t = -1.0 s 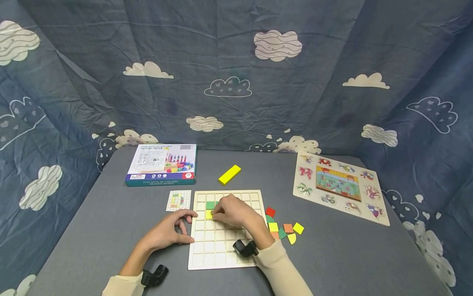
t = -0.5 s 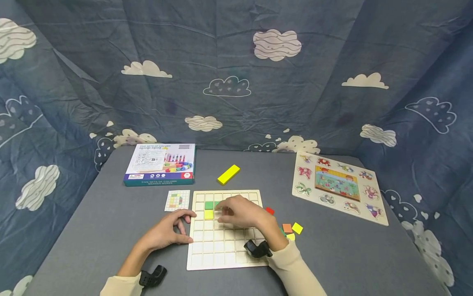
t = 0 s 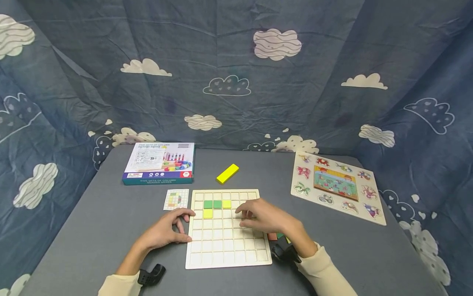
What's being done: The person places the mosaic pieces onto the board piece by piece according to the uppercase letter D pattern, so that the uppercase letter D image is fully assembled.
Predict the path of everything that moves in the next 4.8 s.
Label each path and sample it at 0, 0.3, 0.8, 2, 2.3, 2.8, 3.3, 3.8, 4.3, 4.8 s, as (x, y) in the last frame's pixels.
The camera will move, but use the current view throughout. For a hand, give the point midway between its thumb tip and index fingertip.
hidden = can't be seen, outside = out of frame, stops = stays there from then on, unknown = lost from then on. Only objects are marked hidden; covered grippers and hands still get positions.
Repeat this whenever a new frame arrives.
yellow square tile: (296, 227) (296, 227) (296, 227) (296, 227) (297, 227) (297, 229) (297, 229) (298, 225) (289, 217) (271, 214)
right hand: (245, 218) (257, 222) (279, 221) (302, 227) (303, 227) (303, 228) (303, 228) (304, 225) (296, 218) (279, 215)

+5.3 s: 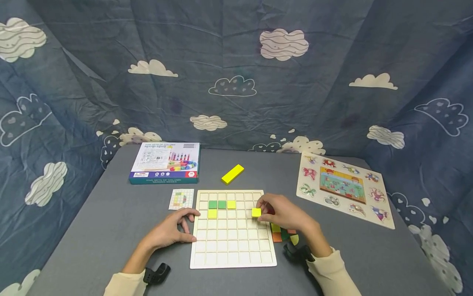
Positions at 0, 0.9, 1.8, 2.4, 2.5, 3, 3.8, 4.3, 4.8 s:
yellow square tile: (256, 212) (227, 216) (211, 225) stops
right hand: (264, 214) (235, 217) (220, 224) (222, 224) (222, 224) (222, 223) (248, 222) (273, 224) (278, 223)

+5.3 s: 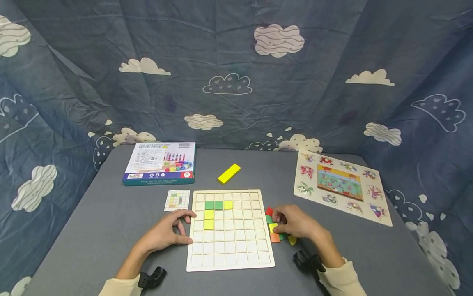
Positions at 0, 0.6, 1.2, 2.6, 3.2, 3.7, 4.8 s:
yellow square tile: (273, 228) (274, 228) (275, 228) (235, 222) (213, 229) (209, 232) (209, 235)
right hand: (280, 225) (281, 226) (281, 227) (239, 217) (221, 225) (219, 228) (218, 238)

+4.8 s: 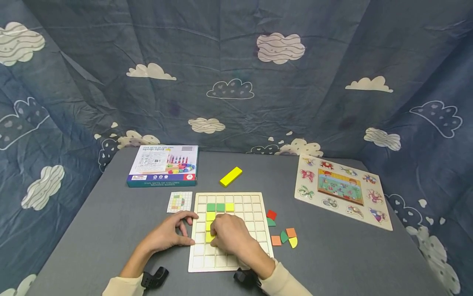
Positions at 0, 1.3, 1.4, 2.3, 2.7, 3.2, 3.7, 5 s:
orange square tile: (276, 241) (276, 241) (276, 241) (276, 241) (276, 241) (276, 240) (275, 238) (275, 230)
right hand: (220, 239) (223, 232) (227, 231) (275, 235) (282, 239) (282, 240) (281, 238) (280, 229)

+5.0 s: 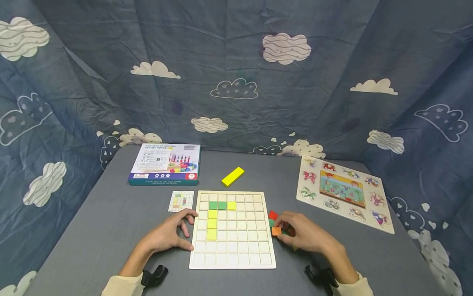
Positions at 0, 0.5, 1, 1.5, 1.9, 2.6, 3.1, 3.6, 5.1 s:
orange square tile: (276, 231) (266, 227) (242, 231) (221, 234) (211, 239) (211, 244) stops
right hand: (282, 231) (271, 228) (249, 231) (228, 233) (218, 238) (220, 243) (220, 246) (219, 246) (257, 233)

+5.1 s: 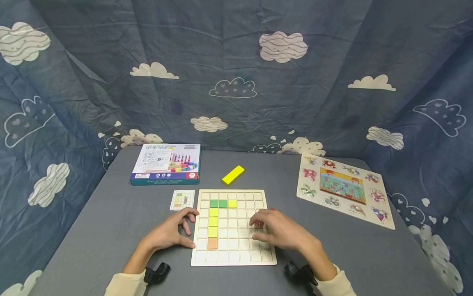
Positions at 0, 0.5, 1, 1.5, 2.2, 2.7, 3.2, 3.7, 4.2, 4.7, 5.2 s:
orange square tile: hidden hidden (294, 231) (294, 231) (294, 231) (293, 231) (290, 227) (279, 222) (268, 222) (252, 225) (232, 230)
right hand: (258, 230) (286, 227) (294, 230) (298, 232) (298, 229) (297, 227) (294, 224) (283, 219) (273, 219) (258, 223) (241, 224)

